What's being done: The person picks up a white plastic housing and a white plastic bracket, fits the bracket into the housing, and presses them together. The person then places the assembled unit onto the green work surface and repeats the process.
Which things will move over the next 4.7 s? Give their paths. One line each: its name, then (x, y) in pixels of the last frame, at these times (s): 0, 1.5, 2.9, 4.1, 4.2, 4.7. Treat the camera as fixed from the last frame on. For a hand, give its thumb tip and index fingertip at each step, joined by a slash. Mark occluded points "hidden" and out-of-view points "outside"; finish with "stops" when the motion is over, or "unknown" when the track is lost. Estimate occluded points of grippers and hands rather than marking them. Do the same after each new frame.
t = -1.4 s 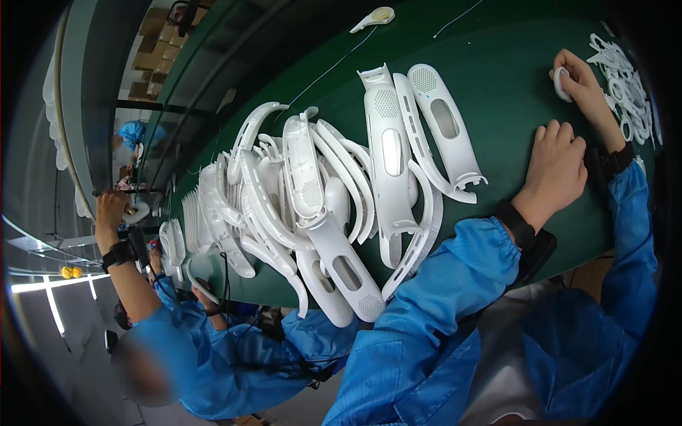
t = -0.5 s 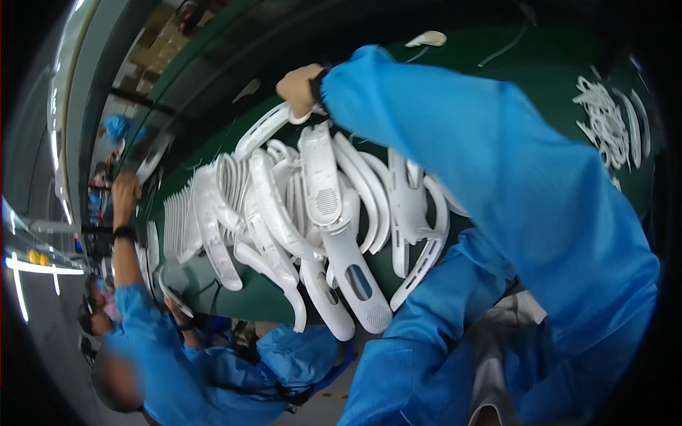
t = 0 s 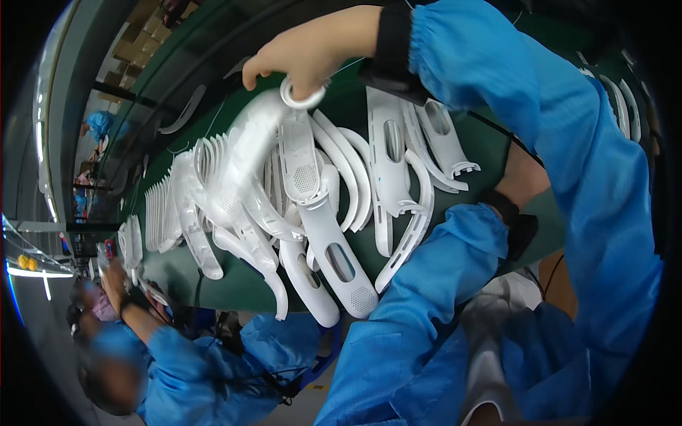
white curved plastic housing: (247, 144) (308, 257) stops
white ring-shaped plastic bracket: (303, 96) (522, 92) (537, 86) outside outside (231, 56)
white curved plastic housing: (186, 110) (186, 110) (186, 110) (186, 110) (186, 110) (217, 71)
left hand: (541, 155)/(532, 132) (564, 196)/(560, 191) (563, 176)/(557, 175) (565, 170)/(563, 164) (566, 170)/(564, 161) (546, 174)/(544, 163)
right hand: (297, 86)/(266, 77) (527, 79)/(524, 83) (541, 72)/(536, 77) (297, 21)/(292, 5) (291, 29)/(289, 9) (263, 64)/(263, 53)

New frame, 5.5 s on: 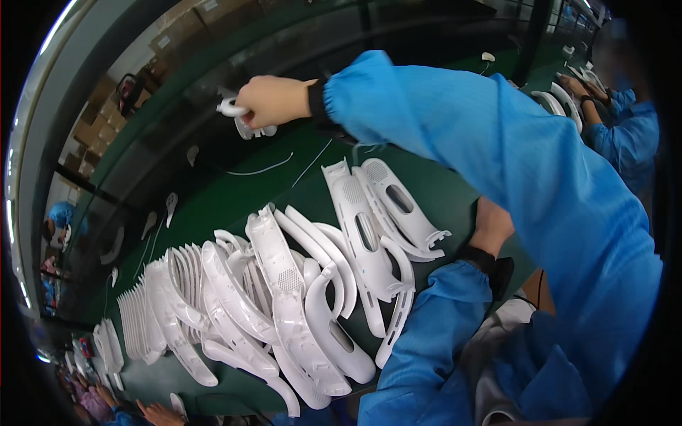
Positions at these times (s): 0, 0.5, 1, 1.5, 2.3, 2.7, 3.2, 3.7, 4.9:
white ring-shaped plastic bracket: (230, 108) (530, 123) (536, 177) (544, 173) (492, 188) (488, 198) (486, 200) (477, 199) hidden
white curved plastic housing: (254, 126) (484, 138) (531, 129) (521, 186) (521, 185) (518, 188) (517, 190) (506, 192) (415, 72)
white ring-shaped plastic bracket: hidden hidden (528, 143) (528, 143) (528, 143) (528, 143) (528, 143) (528, 143) (504, 146)
left hand: (508, 209)/(501, 205) (459, 159)/(466, 155) (479, 150)/(460, 134) (479, 189)/(485, 175) (488, 200)/(476, 197) (482, 211)/(476, 204) (484, 207)/(474, 192) (477, 208)/(466, 188) (489, 202)/(488, 202)
right hand: (252, 124)/(247, 117) (504, 143)/(503, 140) (532, 181)/(522, 201) (557, 174)/(564, 197) (498, 186)/(500, 198) (496, 205)/(494, 192) (493, 211)/(485, 189) (481, 199)/(484, 193) (505, 162)/(498, 144)

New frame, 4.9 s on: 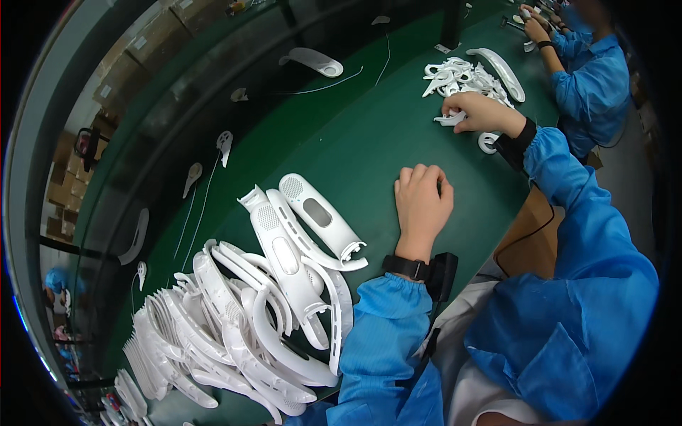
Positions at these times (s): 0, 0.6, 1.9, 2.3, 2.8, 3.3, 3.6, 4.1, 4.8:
white ring-shaped plastic bracket: (451, 118) (419, 107) (382, 160) (382, 158) (377, 161) (381, 150) (344, 98) (294, 105) (252, 115)
white curved plastic housing: (136, 236) (136, 236) (136, 236) (136, 236) (136, 236) (136, 236) (136, 236) (136, 236) (147, 153)
left hand: (442, 182)/(440, 182) (442, 166)/(442, 166) (427, 165)/(401, 147) (428, 164)/(409, 148) (424, 165)/(408, 153) (427, 155)/(407, 140) (429, 161)/(412, 148) (437, 165)/(443, 148) (453, 170)/(452, 152)
right hand: (458, 134)/(448, 115) (431, 101)/(411, 88) (397, 147)/(392, 144) (396, 146)/(393, 143) (393, 147)/(388, 145) (393, 138)/(383, 131) (348, 96)/(334, 84) (223, 121)/(219, 99) (247, 129)/(253, 112)

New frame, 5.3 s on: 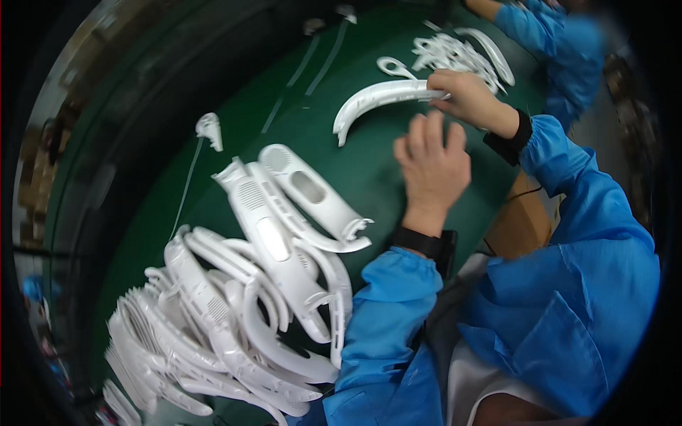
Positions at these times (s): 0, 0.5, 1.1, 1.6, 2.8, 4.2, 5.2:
white ring-shaped plastic bracket: (437, 96) (465, 142) (433, 161) (431, 174) (417, 183) hidden hidden
white curved plastic housing: (382, 96) (462, 146) (447, 157) (441, 164) (407, 183) (309, 66) (340, 38)
white curved plastic housing: (80, 230) (80, 230) (80, 230) (80, 230) (80, 230) (80, 230) (135, 186)
left hand: (453, 145)/(451, 126) (416, 153)/(409, 132) (425, 174)/(414, 171) (422, 184)/(413, 184) (410, 184)/(404, 166) (428, 162)/(425, 160) (430, 152)/(423, 152)
right hand: (435, 103)/(429, 89) (464, 148)/(458, 143) (439, 173)/(428, 167) (443, 183)/(429, 174) (421, 189)/(420, 178) (305, 67)/(305, 48) (367, 75)/(368, 73)

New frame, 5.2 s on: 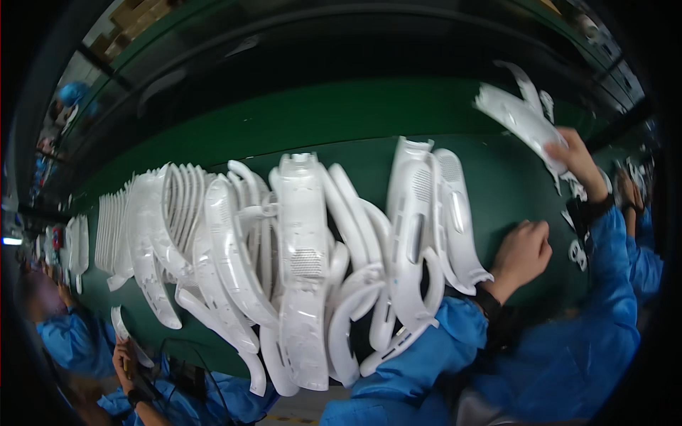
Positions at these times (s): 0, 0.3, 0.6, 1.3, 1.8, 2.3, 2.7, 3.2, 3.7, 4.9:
white curved plastic housing: (520, 122) (550, 249) (559, 244) (536, 244) (521, 230) (511, 226) (499, 225) (484, 218) (468, 213) (507, 123)
white ring-shaped plastic bracket: (558, 203) (558, 203) (557, 207) (528, 232) (520, 229) (518, 230) (517, 232) (514, 227) (506, 226) hidden
left hand: (543, 244)/(539, 240) (536, 234)/(538, 222) (522, 222)/(528, 213) (533, 237)/(536, 230) (525, 245)/(517, 242) (521, 252)/(515, 249) (521, 256)/(514, 253) (527, 242)/(531, 214) (516, 238)/(511, 215) (545, 275)/(538, 275)
right hand: (545, 147)/(542, 144) (540, 253)/(541, 241) (564, 217)/(566, 198) (536, 247)/(534, 238) (533, 244)/(533, 228) (532, 246)/(529, 230) (529, 245)/(532, 232) (526, 245)/(529, 221) (521, 243)/(526, 230) (546, 163)/(546, 172)

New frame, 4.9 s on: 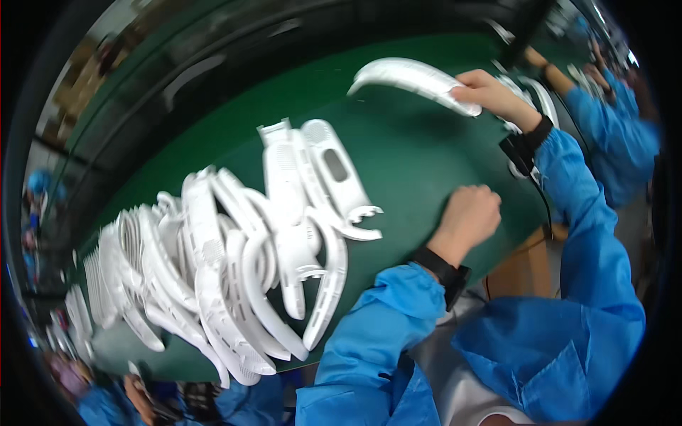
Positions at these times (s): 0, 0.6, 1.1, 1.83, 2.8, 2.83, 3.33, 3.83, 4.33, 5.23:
white curved plastic housing: (416, 79) (412, 47) (408, 25) stops
white curved plastic housing: (192, 78) (192, 78) (202, 69) (379, 151) (495, 164) (495, 164) (480, 162) (463, 157) (466, 164) (454, 118)
white ring-shaped plastic bracket: (442, 93) (442, 93) (442, 93) (442, 93) (469, 124) (467, 127) (453, 147) (450, 160) (446, 163) hidden
left hand: (492, 207)/(485, 209) (497, 197)/(496, 198) (502, 179)/(501, 171) (461, 149)/(449, 120) (441, 137)/(434, 131) (443, 136)/(436, 131) (454, 160)/(438, 153) (445, 175)/(436, 166) (447, 166)/(442, 146) (467, 156)/(469, 135)
right hand: (441, 94)/(449, 103) (277, 55)/(272, 39) (245, 59)/(241, 55) (439, 175)/(425, 154) (477, 98)/(467, 107) (479, 101)/(466, 113) (467, 129)/(457, 139) (459, 172)/(464, 160) (456, 174)/(453, 155) (464, 137)/(465, 143)

